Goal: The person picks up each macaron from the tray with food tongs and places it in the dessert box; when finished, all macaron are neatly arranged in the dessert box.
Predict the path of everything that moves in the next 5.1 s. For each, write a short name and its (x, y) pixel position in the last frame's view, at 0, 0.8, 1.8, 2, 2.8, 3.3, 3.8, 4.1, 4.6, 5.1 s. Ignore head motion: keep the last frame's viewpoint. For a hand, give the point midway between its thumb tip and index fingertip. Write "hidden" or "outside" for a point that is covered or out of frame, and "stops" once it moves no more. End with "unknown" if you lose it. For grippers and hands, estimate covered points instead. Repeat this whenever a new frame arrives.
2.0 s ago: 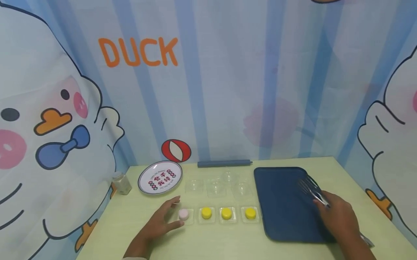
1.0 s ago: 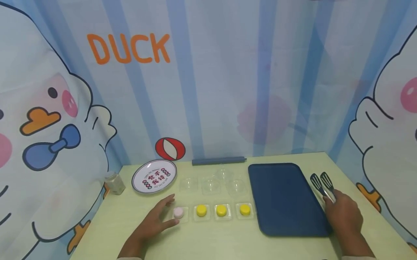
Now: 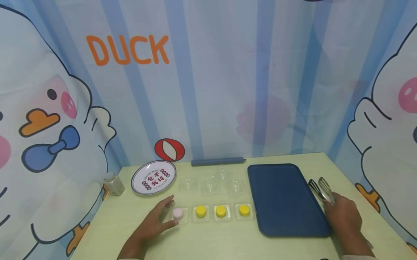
left hand: (179, 202) (178, 197) (214, 182) (218, 181) (227, 179) (229, 179) (231, 179) (229, 175) (228, 175) (229, 180)
right hand: (319, 192) (316, 188) (261, 176) (254, 176) (242, 176) (239, 176) (240, 177) (241, 175) (240, 173) (240, 180)

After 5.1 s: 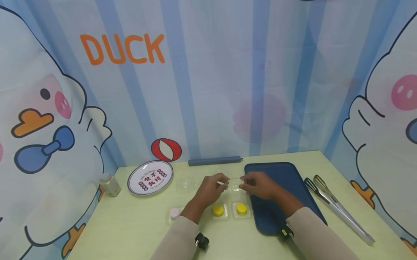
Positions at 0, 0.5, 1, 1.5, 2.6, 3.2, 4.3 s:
clear plastic dome lid: (235, 183) (236, 189) (238, 195) (241, 199) (242, 206) stops
left hand: (226, 179) (229, 184) (231, 189) (234, 193) (234, 200) (234, 203) (229, 195)
right hand: (237, 179) (238, 181) (239, 189) (240, 191) (239, 198) (240, 200) (238, 196)

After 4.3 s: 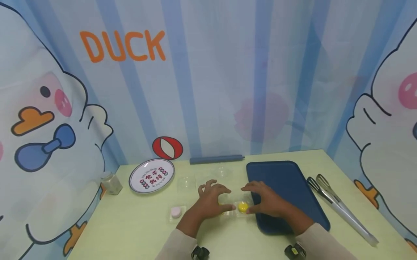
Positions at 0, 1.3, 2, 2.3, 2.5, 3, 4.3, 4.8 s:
left hand: (230, 194) (219, 171) (219, 170) (218, 170) (219, 171) (221, 168) (216, 169) (214, 174)
right hand: (240, 195) (226, 174) (226, 171) (225, 170) (226, 170) (230, 165) (228, 170) (226, 175)

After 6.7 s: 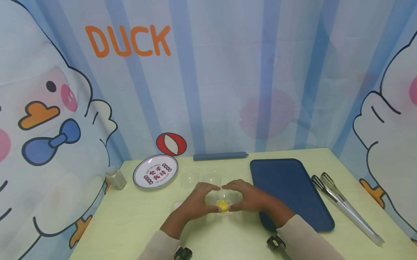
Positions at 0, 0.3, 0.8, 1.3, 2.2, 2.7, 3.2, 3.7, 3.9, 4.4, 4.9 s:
left hand: (220, 194) (220, 197) (220, 198) (218, 200) (218, 199) (214, 190) (207, 181) (205, 178) stops
right hand: (224, 192) (224, 195) (224, 198) (224, 198) (225, 197) (224, 191) (223, 182) (220, 179) stops

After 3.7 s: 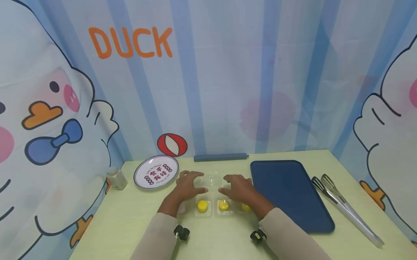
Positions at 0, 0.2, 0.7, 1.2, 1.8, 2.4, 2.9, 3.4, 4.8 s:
clear plastic dome lid: (212, 181) (212, 181) (212, 181) (212, 181) (213, 181) (213, 180) (210, 180) (207, 182) (203, 200)
left hand: (205, 178) (205, 178) (207, 178) (207, 177) (207, 176) (204, 172) (204, 176) (202, 177) (199, 194)
right hand: (220, 180) (219, 179) (218, 177) (218, 178) (218, 176) (220, 175) (215, 174) (212, 176) (207, 194)

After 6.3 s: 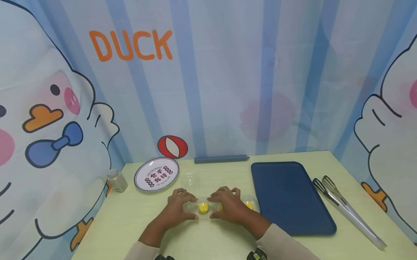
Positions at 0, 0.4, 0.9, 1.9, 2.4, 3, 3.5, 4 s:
left hand: (199, 202) (199, 203) (197, 199) (187, 180) (187, 179) (188, 177) stops
right hand: (208, 202) (209, 201) (209, 200) (205, 184) (203, 180) (199, 179) stops

